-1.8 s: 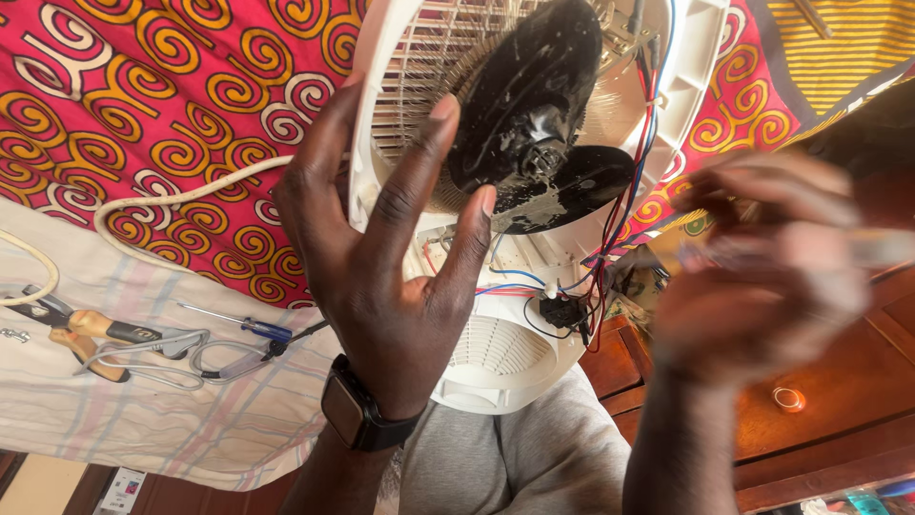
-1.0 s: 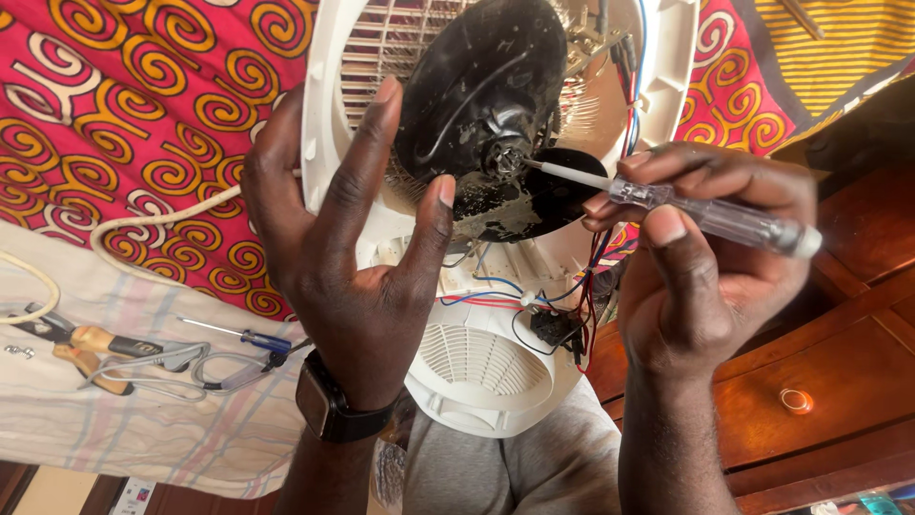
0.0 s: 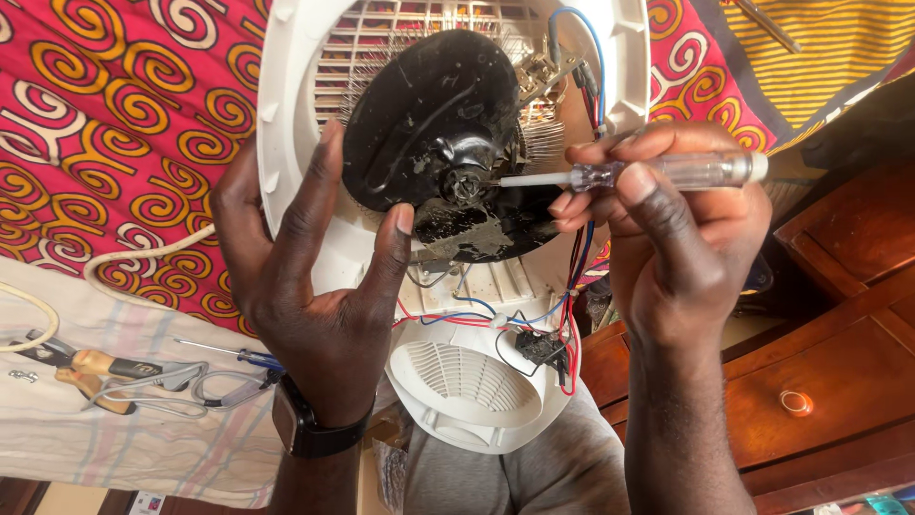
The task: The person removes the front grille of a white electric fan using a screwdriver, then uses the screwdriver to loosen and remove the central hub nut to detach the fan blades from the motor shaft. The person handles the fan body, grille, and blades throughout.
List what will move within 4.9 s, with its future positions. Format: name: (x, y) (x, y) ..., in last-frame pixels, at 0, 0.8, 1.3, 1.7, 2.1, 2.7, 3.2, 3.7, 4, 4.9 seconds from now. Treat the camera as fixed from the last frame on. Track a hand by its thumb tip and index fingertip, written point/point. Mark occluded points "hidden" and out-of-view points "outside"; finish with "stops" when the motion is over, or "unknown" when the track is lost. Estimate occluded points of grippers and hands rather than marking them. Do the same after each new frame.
white fan body with rear grille: (452, 143) (448, 144) (456, 148) (452, 149) (450, 153) (454, 154) (455, 155) (462, 162) stops
black fan blades: (457, 160) (454, 167) (459, 170) (456, 170) (454, 172) (457, 172) (456, 173) (463, 180) stops
clear-handled tester screwdriver: (643, 175) (644, 180) (567, 319) (547, 345) (550, 324) (594, 308) (617, 283) (664, 194) (632, 316) (618, 322)
left hand: (405, 216)/(337, 150) (439, 225)/(328, 144) (448, 226)/(328, 165) (453, 227)/(316, 184) (455, 227)/(317, 190) (450, 231)/(326, 178) (451, 233)/(327, 182) (456, 232)/(336, 183) (458, 233)/(332, 187) (464, 232)/(342, 184)
right hand: (642, 179)/(633, 167) (632, 187)/(617, 178) (537, 307)/(571, 292) (512, 320)/(526, 314) (523, 305)/(548, 292) (558, 300)/(594, 277) (585, 283)/(617, 262) (644, 175)/(638, 178) (612, 299)/(634, 276) (590, 308)/(623, 285)

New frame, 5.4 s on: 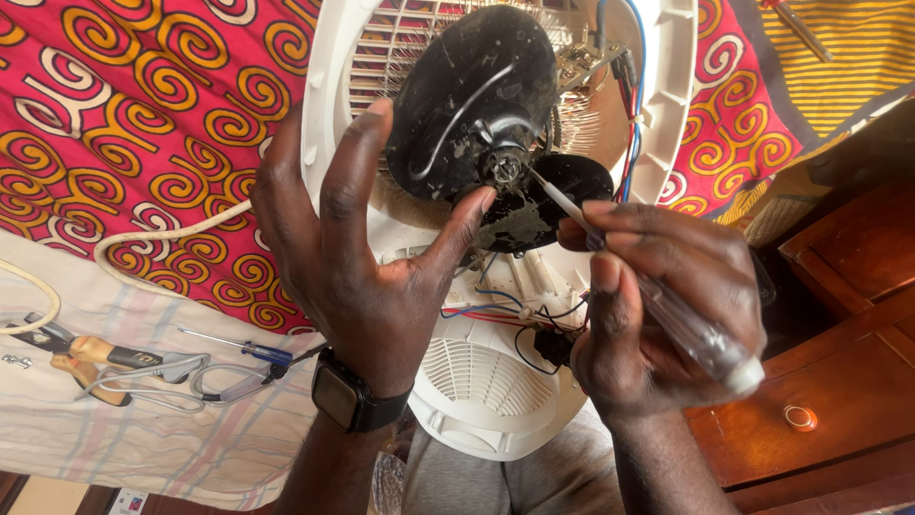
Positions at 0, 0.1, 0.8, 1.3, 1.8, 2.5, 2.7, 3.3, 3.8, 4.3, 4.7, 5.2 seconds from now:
white fan body with rear grille: (497, 129) (492, 130) (514, 131) (596, 169) (612, 200) (584, 240) (595, 245) (573, 258) (574, 255) (580, 247) (562, 245) (519, 275)
black fan blades: (497, 143) (492, 143) (533, 183) hidden hidden hidden hidden hidden hidden hidden hidden hidden
clear-handled tester screwdriver: (643, 283) (642, 260) (618, 156) hidden hidden (857, 188) outside (681, 227) outside (520, 28) stops
yellow and black screwdriver with red shaft: (793, 24) (793, 24) (793, 24) (793, 24) (793, 24) (793, 24) (793, 24) (793, 24) outside outside (913, 264) (605, 392)
left hand: (483, 199)/(376, 128) (476, 194)/(368, 128) (464, 280)/(388, 183) (587, 336)/(473, 236) (614, 366)/(621, 318) (591, 375)/(533, 323) (560, 353)/(410, 294) (574, 339)/(414, 264) (563, 335)/(406, 258) (481, 377)/(506, 351) (507, 314)/(547, 284) (476, 349)/(501, 297)
right hand: (613, 253)/(633, 236) (626, 245)/(632, 241) (608, 173)/(589, 166) (614, 175)/(606, 153) (647, 186)/(623, 179) (906, 166)/(841, 179) outside (680, 257)/(698, 221) outside outside (842, 264)/outside (632, 332)/(738, 279)

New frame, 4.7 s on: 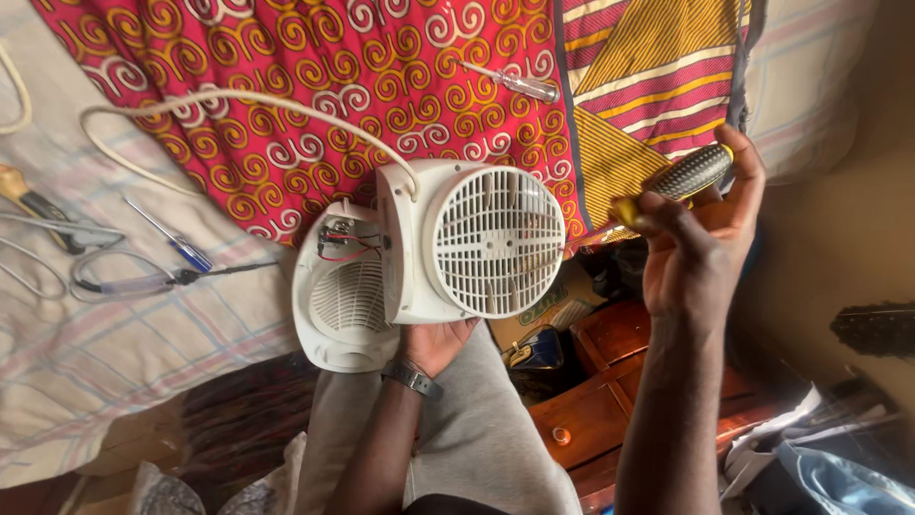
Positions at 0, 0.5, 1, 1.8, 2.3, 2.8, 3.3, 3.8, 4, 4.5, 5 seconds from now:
white fan body with rear grille: (475, 242) (444, 248) (446, 237) stops
yellow and black screwdriver with red shaft: (669, 186) (577, 203) (556, 208) (544, 197) (497, 212) (502, 195) (506, 188) (499, 201) (520, 192) (500, 177) (499, 172)
left hand: (419, 283)/(454, 269) (390, 299)/(422, 264) (450, 325)/(435, 274) (456, 317)/(439, 271) (463, 320)/(441, 273) (455, 328)/(440, 283) stops
right hand: (648, 195)/(723, 124) (571, 209)/(628, 166) (550, 218)/(595, 161) (555, 219)/(527, 139) (477, 232)/(487, 168) (525, 230)/(478, 184) (501, 228)/(467, 155) (539, 240)/(465, 191) (546, 229)/(480, 183) (502, 181)/(489, 137) (481, 187)/(471, 126)

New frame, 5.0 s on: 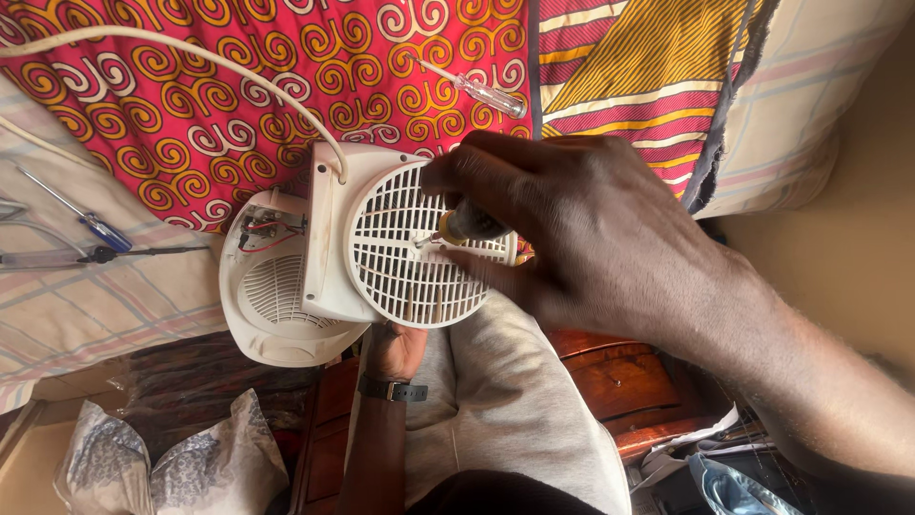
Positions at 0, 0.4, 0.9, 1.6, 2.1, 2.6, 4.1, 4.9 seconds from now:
white fan body with rear grille: (406, 237) (405, 237) (406, 239) (405, 238) (405, 237) (408, 235) (420, 240) (419, 104)
yellow and black screwdriver with red shaft: (465, 225) (479, 224) (485, 227) (503, 240) (491, 233) (481, 246) outside outside
left hand: (402, 328)/(393, 280) (403, 326)/(391, 279) (399, 327)/(392, 279) (403, 326)/(396, 285) (403, 327)/(394, 284) (405, 324)/(395, 284) (414, 325)/(409, 276) (277, 98)/(253, 121)
right hand: (444, 254)/(441, 186) (478, 270)/(427, 227) (472, 264)/(444, 220) (510, 266)/(501, 231) (475, 253)/(468, 210) (521, 318)/(452, 262) (457, 347)/(492, 254) (504, 50)/outside

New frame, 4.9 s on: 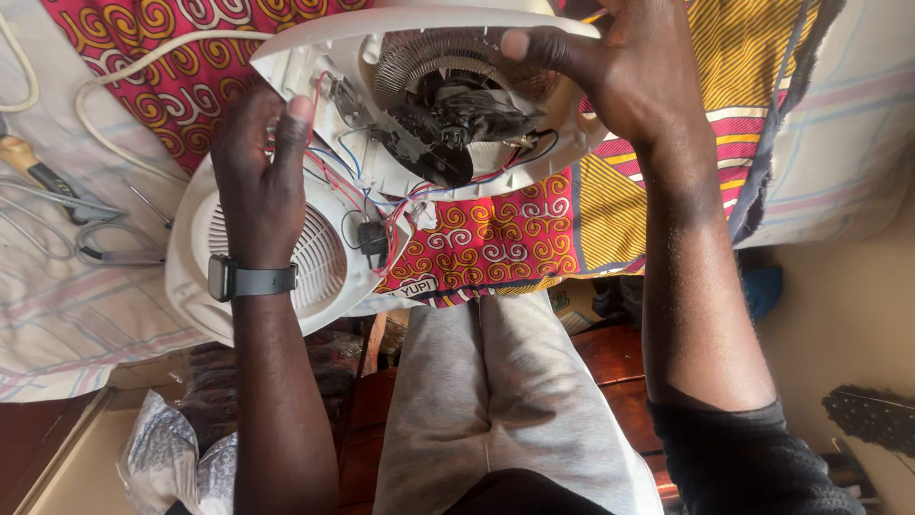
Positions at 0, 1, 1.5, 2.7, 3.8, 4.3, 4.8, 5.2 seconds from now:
white fan body with rear grille: (436, 103) (505, 108) (497, 102) (496, 111) (471, 138) (505, 144) (496, 138) (496, 138)
black fan blades: (443, 126) (522, 119) (512, 129) (500, 119) (485, 155) (545, 150) (518, 136) (541, 151)
clear-handled tester screwdriver: hidden hidden hidden hidden hidden (673, 103) (626, 172) (621, 189)
yellow and black screwdriver with red shaft: outside outside outside outside (551, 37) (677, 56) (653, 66) (653, 66)
left hand: (308, 98)/(289, 121) (464, 100)/(439, 43) (462, 99)/(457, 37) (436, 121)/(464, 22) (453, 158)/(465, 68) (488, 155)/(489, 79) (560, 211)/(604, 171) (511, 215)/(531, 170)
right hand: (514, 48)/(545, 2) (582, 146)/(605, 106) (524, 187)/(528, 152) (528, 161)/(525, 140) (582, 88)/(599, 32) (697, 122)/(760, 62) (626, 208)/(629, 201) (624, 206)/(633, 205)

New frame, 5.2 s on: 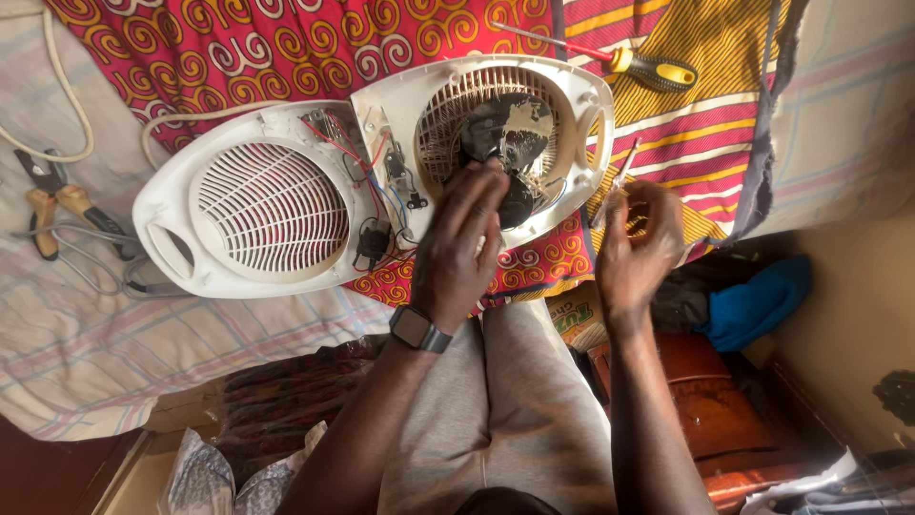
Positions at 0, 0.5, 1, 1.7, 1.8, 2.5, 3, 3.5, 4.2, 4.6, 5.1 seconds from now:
white fan body with rear grille: (486, 150) (486, 150) (486, 150) (486, 150) (486, 150) (479, 138) (477, 138) (476, 138) (478, 136) (476, 124) (484, 130)
black fan blades: (508, 150) (480, 161) (480, 159) (519, 131) (520, 134) (521, 121) (523, 116) (522, 116) (531, 119) (533, 113) (536, 135)
yellow and black screwdriver with red shaft: (626, 61) (626, 61) (626, 61) (627, 52) (635, 65) (631, 212) (605, 209) (570, 210) (550, 191) (538, 208) (528, 209)
left hand: (490, 216)/(499, 170) (448, 204)/(405, 146) (480, 231)/(473, 212) (522, 146)/(479, 70) (520, 150)/(479, 62) (524, 141)/(484, 59) (524, 141)/(489, 52) (521, 142)/(491, 49) (526, 141)/(500, 48) (529, 138)/(513, 43) (526, 149)/(510, 53)
right hand: (609, 195)/(619, 193) (489, 217)/(484, 230) (538, 170)/(547, 158) (651, 76)/(684, 41) (655, 81)/(696, 48) (624, 219)/(667, 202) (596, 210)/(635, 188) (558, 206)/(599, 177) (550, 190)/(587, 154) (540, 210)/(583, 181) (527, 229)/(569, 197)

